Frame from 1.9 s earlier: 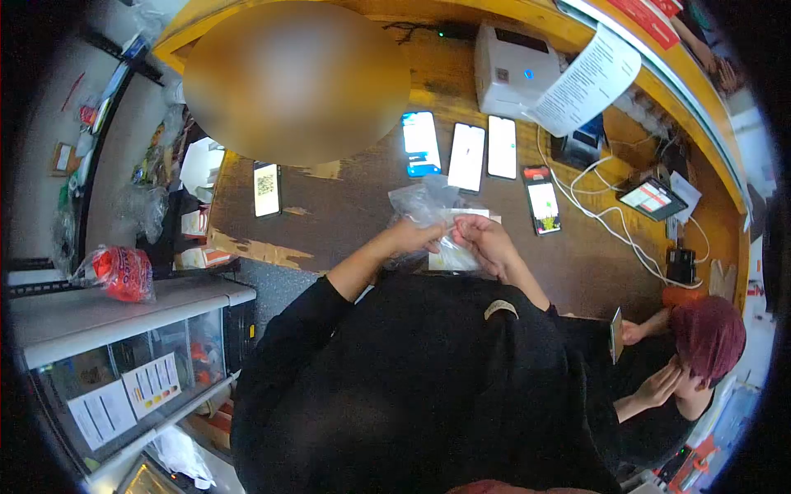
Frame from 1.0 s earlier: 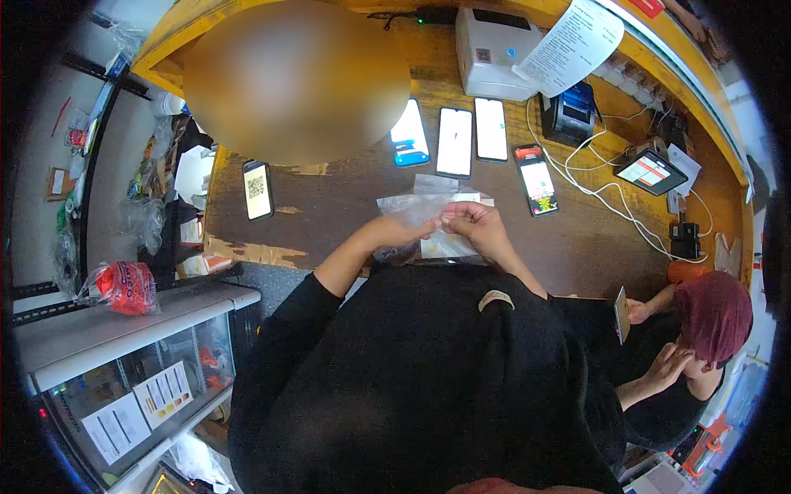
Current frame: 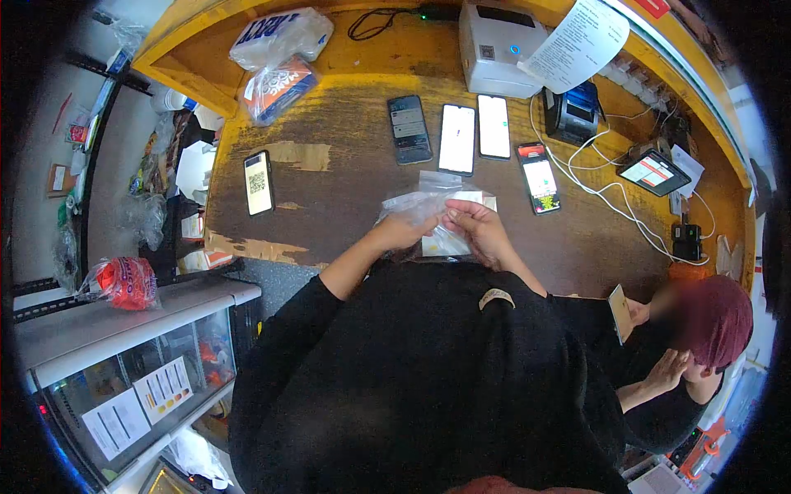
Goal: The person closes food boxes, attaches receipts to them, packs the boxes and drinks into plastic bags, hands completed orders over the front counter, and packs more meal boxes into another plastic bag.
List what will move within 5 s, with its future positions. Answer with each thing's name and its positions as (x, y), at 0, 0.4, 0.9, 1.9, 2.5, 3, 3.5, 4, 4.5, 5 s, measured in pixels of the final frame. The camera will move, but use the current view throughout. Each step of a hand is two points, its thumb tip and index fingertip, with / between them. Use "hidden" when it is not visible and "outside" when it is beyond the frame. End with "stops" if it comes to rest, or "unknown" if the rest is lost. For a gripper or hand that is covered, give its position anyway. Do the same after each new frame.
red and white food box in clear bag: (445, 222) (455, 222) (469, 224) hidden hidden hidden hidden hidden hidden hidden
long receipt with QR code: (577, 47) (577, 47) (577, 47) (577, 47) (580, 47) (578, 84) (577, 66) outside outside outside
left hand: (439, 217)/(436, 209) (447, 230)/(432, 216) (431, 239)/(435, 221) (572, 56)/(548, 32) (591, 25)/(582, 10) (589, 68)/(596, 33) (569, 64)/outside (256, 52)/(239, 36) (282, 79)/(265, 64) (264, 69)/(260, 64)
right hand: (453, 213)/(446, 203) (446, 226)/(441, 213) (466, 224)/(466, 212) unknown

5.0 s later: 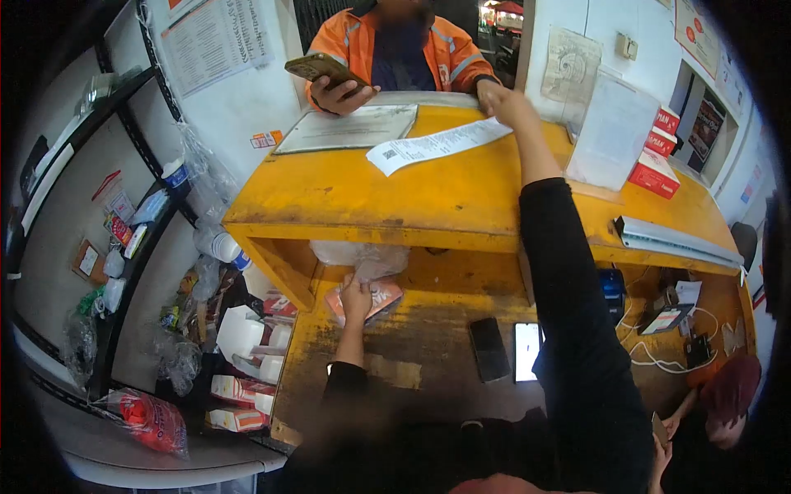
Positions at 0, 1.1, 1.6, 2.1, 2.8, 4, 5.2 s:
long receipt with QR code: (439, 144) (410, 142) (410, 142) (410, 142) hidden hidden hidden
orange and blue food box in clear bag: (368, 299) (540, 155) (504, 148) outside hidden hidden hidden
left hand: (365, 282)/(360, 274) (323, 184)/(320, 180) (316, 176)/(315, 185) unknown
right hand: (487, 94)/(499, 95) (549, 97)/(559, 106) (514, 97)/(531, 105) outside unknown

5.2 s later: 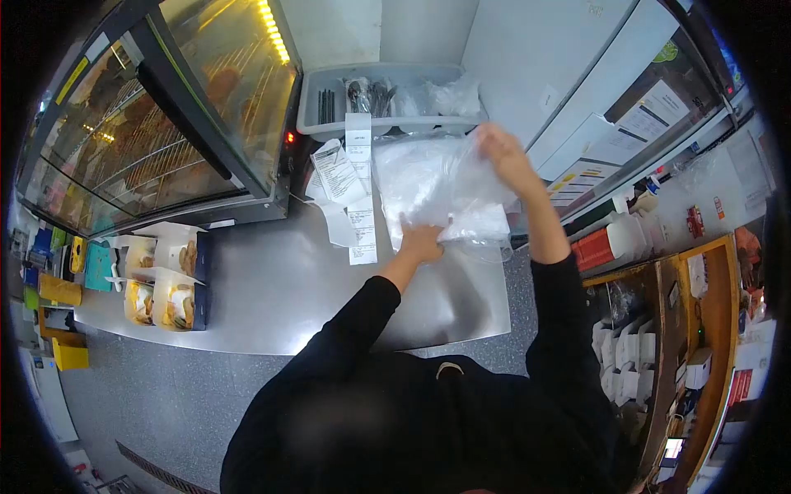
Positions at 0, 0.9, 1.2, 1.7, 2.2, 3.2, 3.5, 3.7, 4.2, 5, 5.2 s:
large clear plastic bag: (460, 185) (376, 231) (362, 277) (365, 294) (316, 291) (293, 269) (400, 318) (362, 334) (330, 321) (260, 293) (260, 293)
left hand: (440, 249)/(447, 220) (264, 259)/(285, 238) (282, 293)/(283, 278) (324, 304)/(325, 301) (221, 302)/(217, 311) (210, 311)/(199, 304) (323, 408)/(325, 395) (259, 434)/(268, 412) (216, 360)/(212, 340) (100, 388)/(98, 379) unknown
right hand: (481, 140)/(477, 143) (472, 181)/(456, 170) (441, 229)/(444, 207) (352, 308)/(349, 285) (463, 269)/(456, 269) (421, 246)/(419, 233) (454, 203)/(450, 181) (430, 248)/(409, 230) (446, 281)/(415, 260) (342, 269)/(344, 247) (251, 242)/(248, 226)

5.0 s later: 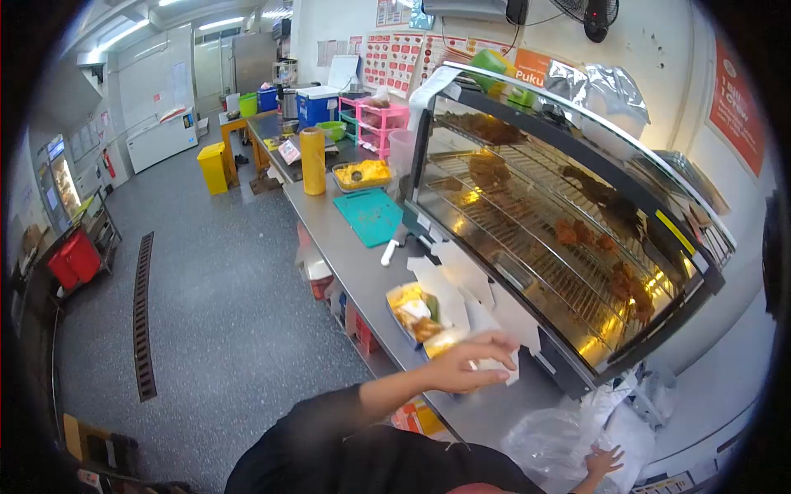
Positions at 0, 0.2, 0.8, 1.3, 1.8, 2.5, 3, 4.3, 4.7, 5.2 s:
order receipt with dark header: (433, 89) (433, 89) (433, 89) (441, 90) (438, 109) (524, 447) (509, 411) (528, 393) stops
left hand: (499, 388)/(508, 381) (315, 334)/(375, 341) (289, 193)/(313, 195) (369, 94)/(377, 95) (415, 130)/(432, 119) (487, 454)/(503, 442) (475, 425)/(490, 409) (493, 433)/(503, 400) unknown
right hand: (590, 456)/(598, 446) (604, 411)/(610, 402) (469, 142)/(458, 135) (449, 68)/(460, 67) (452, 102)/(460, 93) (542, 451)/(561, 445) (518, 419)/(532, 408) (523, 422)/(525, 415) (530, 417)/(532, 413) (517, 420)/(517, 414)

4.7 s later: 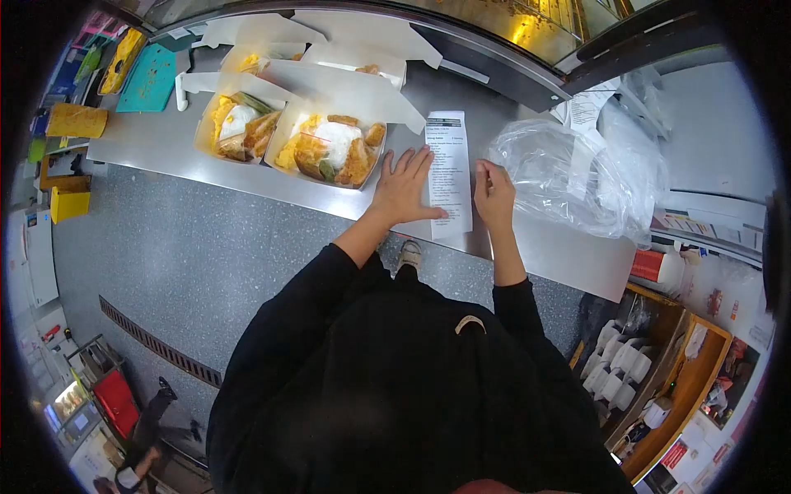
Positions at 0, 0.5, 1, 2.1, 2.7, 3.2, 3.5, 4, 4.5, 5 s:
orange Mang Katsu meal box: (329, 148) (329, 148) (329, 148) (329, 148) (374, 163) (382, 169) (381, 154) (382, 161) stops
right hand: (482, 168)/(484, 161) (467, 173)/(463, 163) (455, 190)/(447, 182) (443, 167)/(449, 145) (445, 150)/(434, 134) (425, 189)/(435, 155) (421, 150)/(423, 114) (423, 161)/(430, 124) (414, 133)/(427, 125) (430, 189)/(400, 136)

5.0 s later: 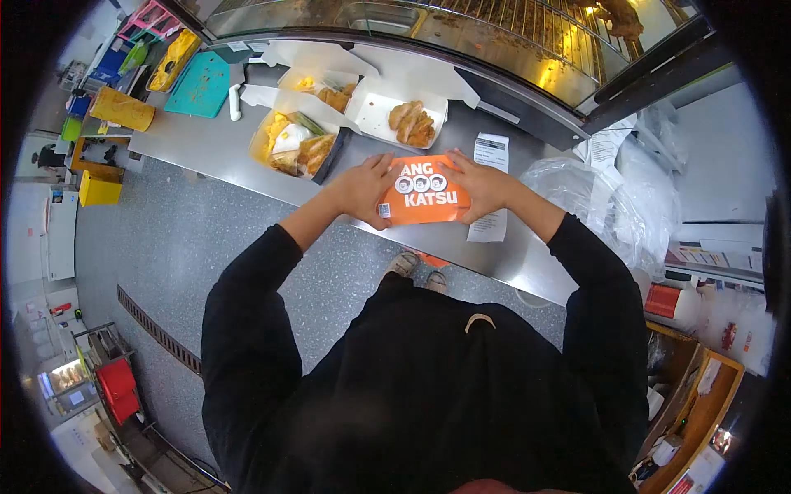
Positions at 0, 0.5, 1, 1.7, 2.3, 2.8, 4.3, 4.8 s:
long strip of white sticker labels: (608, 146) (608, 146) (618, 149) (640, 133) (697, 207) (650, 217) (642, 199) (635, 192)
small white sticker label: hidden hidden hidden hidden hidden hidden (646, 253) (649, 274)
left hand: (385, 220)/(398, 164) (406, 223)/(422, 180) (430, 230)/(429, 174) (600, 258)/(605, 234) (704, 236)/(701, 236) (670, 223)/(667, 224) (650, 243)/(645, 244) (659, 232)/(647, 203)
right hand: (465, 216)/(441, 168) (455, 222)/(450, 199) (621, 166)/(625, 160) (667, 129)/(668, 131) (737, 213)/(733, 207) (657, 268)/(665, 257) (649, 266)/(651, 261) (649, 286)/(650, 285)

